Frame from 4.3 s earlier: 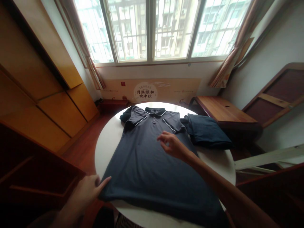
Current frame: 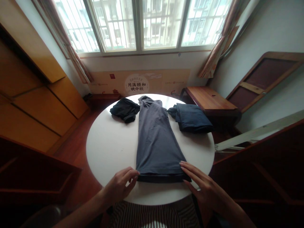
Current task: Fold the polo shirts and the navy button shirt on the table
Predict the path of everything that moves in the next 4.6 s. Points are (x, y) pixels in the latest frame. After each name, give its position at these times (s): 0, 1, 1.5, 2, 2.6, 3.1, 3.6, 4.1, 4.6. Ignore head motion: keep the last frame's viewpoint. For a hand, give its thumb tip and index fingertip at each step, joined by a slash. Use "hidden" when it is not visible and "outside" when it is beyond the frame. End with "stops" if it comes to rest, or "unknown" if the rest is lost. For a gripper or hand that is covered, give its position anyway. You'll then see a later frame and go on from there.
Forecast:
gray polo shirt with white trim: (157, 139) (159, 138) (159, 138) (159, 138) (159, 138) (157, 140) (156, 147) (156, 141) (155, 129)
left hand: (135, 177)/(139, 176) (146, 131)/(149, 131) (155, 113)/(152, 108) (161, 108)/(160, 105) (137, 167)/(147, 172) (142, 172)/(151, 171) (137, 161)/(138, 166) (140, 124)/(141, 127) (143, 108)/(142, 113)
right hand: (188, 179)/(180, 168) (159, 153)/(153, 148) (140, 181)/(133, 160) (142, 183)/(134, 160) (194, 185)/(182, 174) (192, 175)/(183, 171) (192, 158)/(178, 159) (175, 137)/(173, 128) (167, 115)/(167, 111)

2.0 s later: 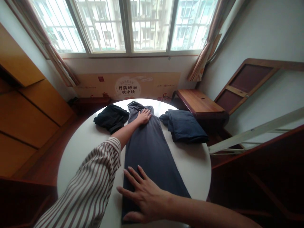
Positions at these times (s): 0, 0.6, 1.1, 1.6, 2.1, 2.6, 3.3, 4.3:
gray polo shirt with white trim: (150, 155) (150, 155) (146, 161) (143, 178) (144, 164) (145, 141) stops
left hand: (151, 115)/(151, 111) (122, 198)/(135, 205) (127, 208)/(139, 204) (116, 202)/(120, 206) (125, 141)/(127, 142) (132, 116)/(131, 121) (145, 126)/(147, 121) (123, 141)/(127, 135)
right hand: (127, 227)/(117, 190) (192, 213)/(177, 200) (189, 201)/(178, 198) (188, 184)/(172, 184) (167, 156)/(165, 142) (158, 123)/(158, 119) (138, 179)/(136, 156) (163, 163)/(161, 150)

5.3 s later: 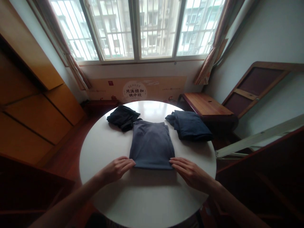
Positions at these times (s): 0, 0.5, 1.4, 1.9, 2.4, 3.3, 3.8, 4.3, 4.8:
gray polo shirt with white trim: (152, 146) (153, 155) (151, 146) (151, 147) (154, 172) (156, 172) (156, 171) (157, 171) (153, 121)
left hand: (128, 166)/(137, 164) (129, 181)/(137, 175) (139, 137)/(136, 134) (130, 144)/(132, 134) (138, 139)/(132, 129) (162, 133)/(162, 134) (147, 133)/(141, 126) (144, 139)/(139, 132) (145, 105)/(139, 97)
right hand: (179, 169)/(170, 167) (180, 182)/(171, 176) (161, 139)/(163, 132) (171, 145)/(169, 142) (186, 208)/(183, 210) (170, 151)/(169, 144) (162, 141)/(168, 132) (163, 140)/(163, 135) (170, 111)/(172, 102)

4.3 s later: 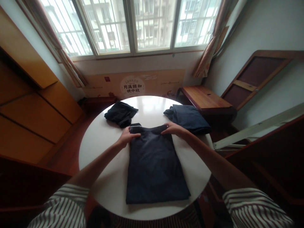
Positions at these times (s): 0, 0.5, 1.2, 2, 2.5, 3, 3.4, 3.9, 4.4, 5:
gray polo shirt with white trim: (156, 165) (150, 116) (151, 133) (152, 130) (152, 131) (152, 134) (152, 136) (150, 137) (152, 131) (151, 131)
left hand: (142, 135)/(138, 128) (142, 100)/(136, 91) (139, 156)/(142, 151) (170, 145)/(166, 145) (167, 145)/(171, 143) (170, 151)/(174, 150) (141, 157)/(144, 152) (138, 161)/(141, 163) (168, 150)/(167, 150) (167, 140)/(166, 142)
right hand: (161, 135)/(161, 130) (168, 105)/(170, 96) (166, 153)/(162, 148) (167, 124)/(164, 121) (159, 111)/(160, 112) (148, 117)/(146, 115) (139, 116)/(140, 115) (136, 116)/(137, 115) (160, 113)/(162, 110) (151, 119)/(150, 117)

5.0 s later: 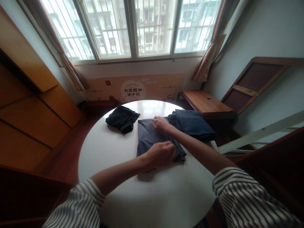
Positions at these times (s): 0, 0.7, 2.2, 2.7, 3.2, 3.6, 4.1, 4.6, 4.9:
gray polo shirt with white trim: (154, 137) (158, 139) (157, 146) (157, 153) (157, 155) (159, 155) (155, 129) (154, 152) (155, 152)
left hand: (172, 147)/(171, 149) (150, 124)/(151, 120) (141, 127)/(143, 126) (136, 170)/(137, 170) (150, 150)/(150, 139) (146, 148)/(143, 145) (141, 144)/(149, 141) (152, 156)/(152, 143) (145, 160)/(146, 149)
right hand: (153, 124)/(152, 122) (150, 162)/(147, 146) (171, 122)/(166, 121) (188, 161)/(176, 156) (164, 146)/(163, 136) (168, 146)/(162, 136) (177, 139)/(165, 134) (159, 154)/(155, 142) (169, 151)/(170, 139)

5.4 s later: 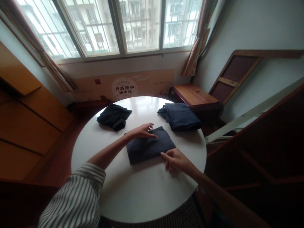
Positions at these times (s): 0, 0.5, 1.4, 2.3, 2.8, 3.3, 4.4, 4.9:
gray polo shirt with white trim: (150, 147) (148, 140) (183, 114) stops
black shirt: (114, 117) (114, 117) (114, 117) (114, 117) (118, 116) (140, 150) (142, 152) (139, 147)
left hand: (156, 138)/(156, 128) (154, 127)/(154, 119) unknown
right hand: (158, 153)/(165, 163) (160, 148)/(164, 139) (188, 110)/(187, 106) (156, 112)/(155, 112) (149, 133)/(147, 125) (146, 131)/(145, 134) (144, 145)/(135, 139) (146, 133)/(148, 124)

